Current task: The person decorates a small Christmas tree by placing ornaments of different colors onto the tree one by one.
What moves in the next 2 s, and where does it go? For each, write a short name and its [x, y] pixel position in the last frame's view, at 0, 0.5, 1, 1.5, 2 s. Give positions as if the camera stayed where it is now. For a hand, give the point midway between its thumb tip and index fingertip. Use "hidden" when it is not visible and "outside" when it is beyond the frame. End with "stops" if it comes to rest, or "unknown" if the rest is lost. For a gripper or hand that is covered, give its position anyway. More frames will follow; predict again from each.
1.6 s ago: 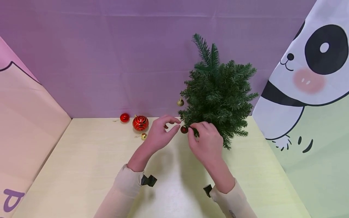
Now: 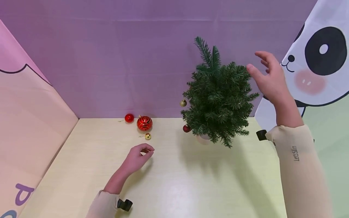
left hand: [150, 150] [143, 150] [137, 149] [134, 148] [133, 153]
right hand: [245, 61] [240, 65] [238, 68] stops

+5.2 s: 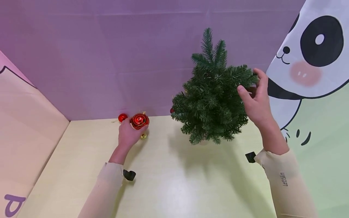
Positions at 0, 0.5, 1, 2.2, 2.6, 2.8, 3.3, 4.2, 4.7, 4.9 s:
large red ornament with gold swirls: [140, 122] [142, 129] [147, 134] [151, 142] [155, 145] [157, 146] [168, 149] [186, 143] [198, 144] [203, 147]
left hand: [136, 122] [138, 129] [140, 134] [143, 141] [145, 143] [147, 144] [153, 146] [165, 141] [170, 141] [172, 143]
right hand: [240, 78] [239, 79] [239, 80] [240, 82] [241, 83] [241, 83] [240, 84] [228, 110] [208, 134] [201, 137]

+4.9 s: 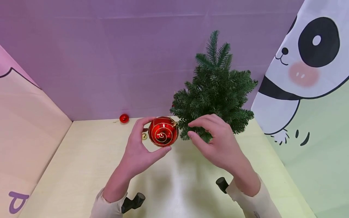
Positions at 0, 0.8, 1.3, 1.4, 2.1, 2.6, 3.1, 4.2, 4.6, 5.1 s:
large red ornament with gold swirls: [163, 131] [164, 135] [165, 135] [166, 136] [169, 136] [171, 136] [170, 136] [174, 131] [170, 126] [176, 124]
left hand: [160, 132] [159, 135] [160, 135] [162, 135] [165, 126] [172, 122] [170, 119] [170, 116] [171, 112] [175, 106]
right hand: [183, 130] [179, 127] [183, 123] [182, 124] [174, 120] [174, 119] [173, 118] [177, 114] [178, 113] [182, 104]

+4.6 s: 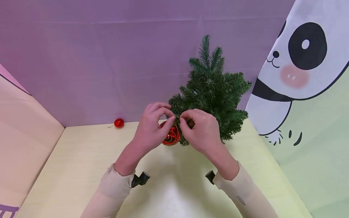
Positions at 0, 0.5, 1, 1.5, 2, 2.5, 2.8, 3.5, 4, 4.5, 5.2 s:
large red ornament with gold swirls: [170, 133] [175, 130] [177, 131] [180, 130] [178, 130] [177, 129] [177, 128] [177, 127] [176, 125] [174, 124] [174, 128]
left hand: [169, 118] [173, 112] [176, 112] [181, 112] [178, 111] [175, 109] [177, 109] [176, 107] [177, 105] [176, 103] [173, 110]
right hand: [176, 119] [179, 110] [183, 111] [187, 112] [185, 111] [183, 107] [183, 107] [183, 106] [183, 108] [183, 110] [182, 110]

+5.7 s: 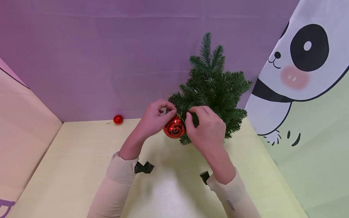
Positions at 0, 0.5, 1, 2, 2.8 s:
left hand: [170, 112] [163, 115] [158, 119] [128, 133] [110, 145]
right hand: [184, 112] [210, 105] [238, 81] [231, 80] [235, 81]

